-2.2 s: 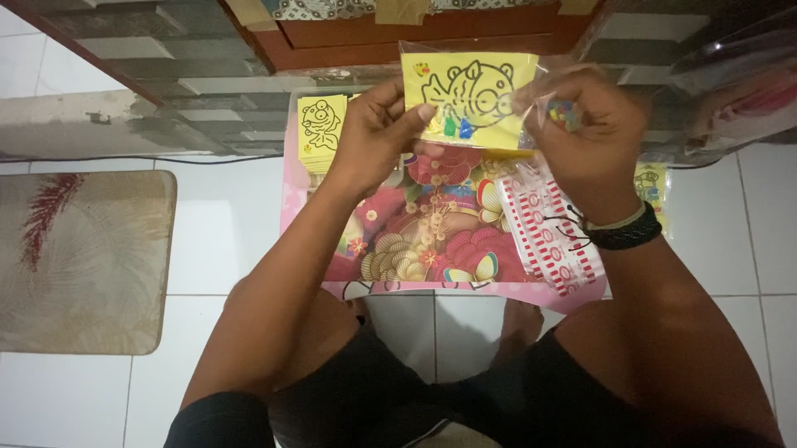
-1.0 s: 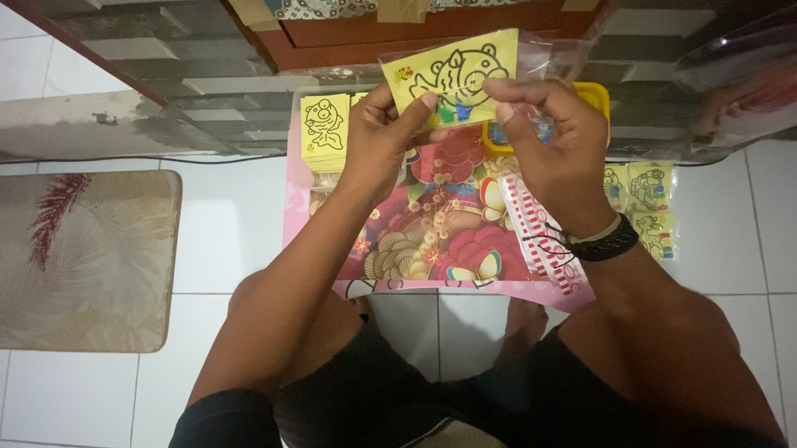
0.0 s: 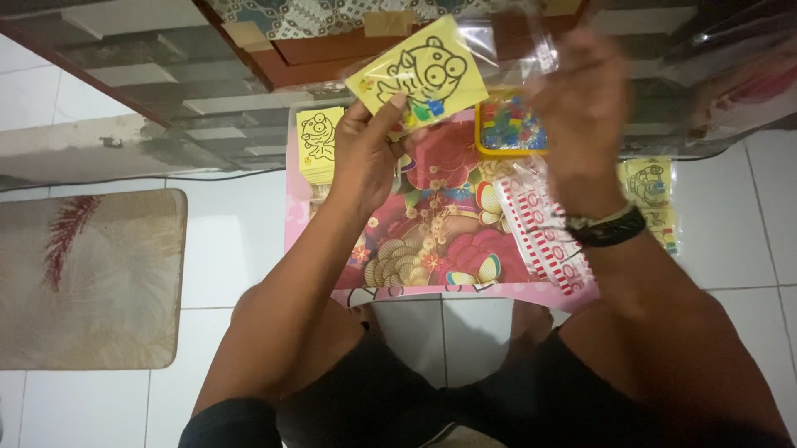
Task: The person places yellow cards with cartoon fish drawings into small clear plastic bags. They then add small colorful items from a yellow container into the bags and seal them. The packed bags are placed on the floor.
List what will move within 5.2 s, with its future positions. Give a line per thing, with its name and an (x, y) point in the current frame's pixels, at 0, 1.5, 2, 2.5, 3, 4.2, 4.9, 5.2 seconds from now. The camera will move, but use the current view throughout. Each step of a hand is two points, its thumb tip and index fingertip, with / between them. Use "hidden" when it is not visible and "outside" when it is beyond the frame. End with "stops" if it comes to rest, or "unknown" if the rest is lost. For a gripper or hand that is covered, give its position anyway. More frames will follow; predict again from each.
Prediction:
clear bag with yellow fish card and colorful pieces: (420, 80) (453, 146) (460, 139) (458, 146) (456, 150) (454, 146) (436, 160) (437, 153)
left hand: (402, 98)/(399, 95) (440, 139)/(452, 125) (438, 150)/(437, 140) (444, 164)/(445, 132) (446, 169)/(455, 138) (457, 150)/(449, 112) (411, 104)/(430, 99) (405, 103)/(408, 98)
right hand: (525, 88)/(577, 36) (489, 104)/(485, 108) (492, 98)/(486, 102) (487, 103)/(481, 100) (481, 105)/(478, 115) (473, 114)/(474, 110) (467, 114)/(466, 121) (470, 108)/(467, 117)

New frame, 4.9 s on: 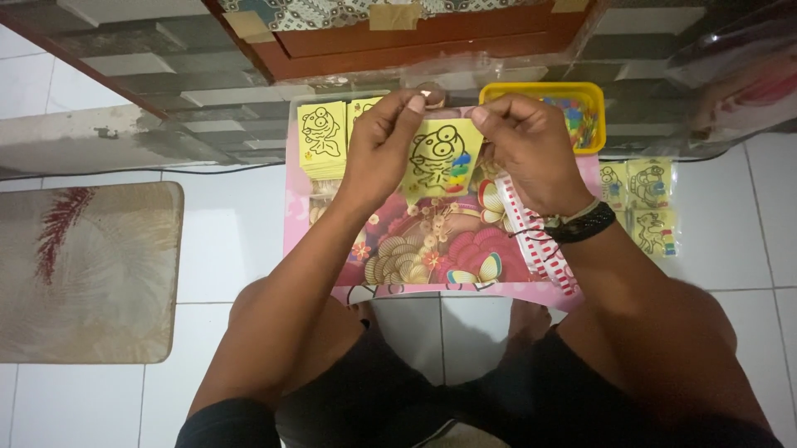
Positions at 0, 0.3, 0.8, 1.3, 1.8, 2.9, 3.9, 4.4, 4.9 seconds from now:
clear bag with yellow fish card and colorful pieces: (442, 156) (443, 148) (449, 155) (447, 147) (442, 141) (442, 143) (451, 151) (457, 154) (461, 170)
left hand: (418, 97)/(438, 92) (412, 96)/(415, 91) (430, 112)/(438, 104) (430, 110)/(407, 45) (429, 108)/(437, 89) (427, 127)/(427, 104) (423, 107)/(428, 100) (436, 117)/(442, 116) (453, 141)/(459, 135)
right hand: (474, 108)/(473, 116) (478, 103)/(474, 111) (493, 96)/(484, 111) (483, 104)/(482, 110) (489, 98)/(513, 53) (468, 126)/(467, 101) (480, 106)/(477, 94) (490, 99)/(490, 97) (471, 123)/(473, 118)

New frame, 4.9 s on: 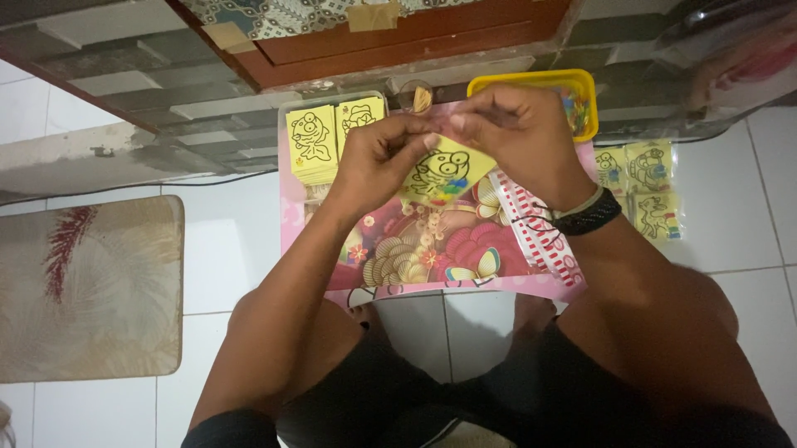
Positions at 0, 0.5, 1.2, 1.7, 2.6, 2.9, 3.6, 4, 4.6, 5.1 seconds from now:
clear bag with yellow fish card and colorful pieces: (446, 169) (465, 117) (430, 145) (423, 142) (419, 148) (419, 153) (425, 157) (427, 149) (460, 131) (718, 106)
left hand: (436, 141)/(442, 134) (427, 146)/(429, 147) (417, 122)/(425, 103) (404, 121)/(403, 90) (406, 138)/(411, 112) (406, 141)/(408, 119) (406, 130)/(402, 132) (392, 115)/(396, 128) (437, 115)/(411, 128) (731, 61)/(676, 88)
right hand: (451, 121)/(454, 117) (521, 50)/(546, 15) (461, 105)/(462, 100) (456, 117)/(470, 58) (447, 127)/(438, 104) (451, 128)/(439, 113) (450, 124)/(459, 135) (454, 112)/(462, 121) (483, 105)/(512, 119) (756, 96)/(792, 111)

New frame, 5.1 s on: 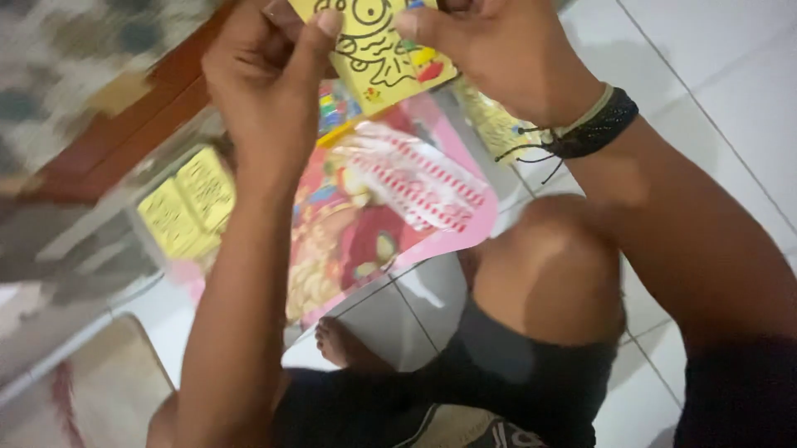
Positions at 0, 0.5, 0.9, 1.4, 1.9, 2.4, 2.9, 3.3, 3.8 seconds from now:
clear bag with yellow fish card and colorful pieces: (380, 44) (576, 39) (538, 69) (515, 69) (514, 64) stops
left hand: (329, 9)/(305, 59) (496, 70)/(494, 71) (455, 114)/(461, 105) (459, 94)/(460, 91) (459, 104)/(458, 100) (401, 114)/(410, 111) (188, 206)/(181, 198) (203, 206)/(200, 202) (337, 172)/(320, 133)
right hand: (402, 16)/(438, 15) (594, 56)/(590, 61) (557, 79)/(559, 84) (533, 77)/(541, 79) (522, 70)/(539, 49) (521, 64)/(516, 62) (333, 116)/(316, 93) (359, 124)/(347, 106) (360, 123)/(359, 129)

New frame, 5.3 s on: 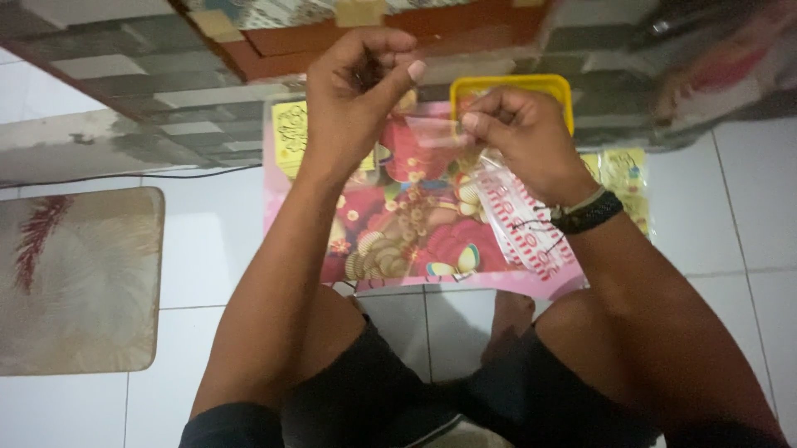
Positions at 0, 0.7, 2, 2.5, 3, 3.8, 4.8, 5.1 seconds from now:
empty clear plastic bag: (436, 118) (386, 87) (431, 130) (430, 138) (424, 136) (422, 143) (426, 160) (420, 169)
left hand: (420, 67)/(407, 46) (347, 65)/(338, 55) (436, 125)/(423, 111) (422, 134)/(417, 111) (400, 99)/(424, 76) (427, 125)/(424, 90) (396, 163)/(438, 119) (421, 162)/(449, 104)
right hand: (464, 121)/(471, 125) (436, 115)/(447, 113) (441, 134)/(441, 100) (449, 132)/(450, 123) (457, 131)/(456, 136) (446, 124)/(444, 119) (452, 150)/(447, 149) (453, 152)/(449, 153)

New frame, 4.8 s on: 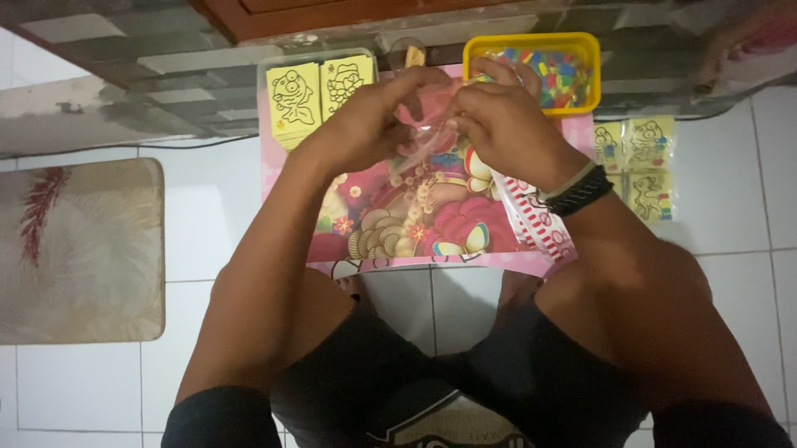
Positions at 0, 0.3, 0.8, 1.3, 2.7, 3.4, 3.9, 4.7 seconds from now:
empty clear plastic bag: (432, 134) (426, 145) (428, 119) (396, 65) (275, 25) (273, 36) (249, 35) (247, 42)
left hand: (399, 138)/(447, 88) (427, 137)/(460, 71) (405, 118)/(404, 114) (377, 52)/(368, 59) (243, 56)/(235, 47) (239, 41)/(230, 49) (224, 59)/(205, 65) (213, 55)/(204, 60)
right hand: (462, 122)/(456, 122) (463, 125)/(459, 126) (447, 114)/(440, 65) (446, 112)/(448, 128) (328, 128)/(327, 106) (302, 113)/(335, 93) (296, 107)/(303, 117) (315, 118)/(321, 117)

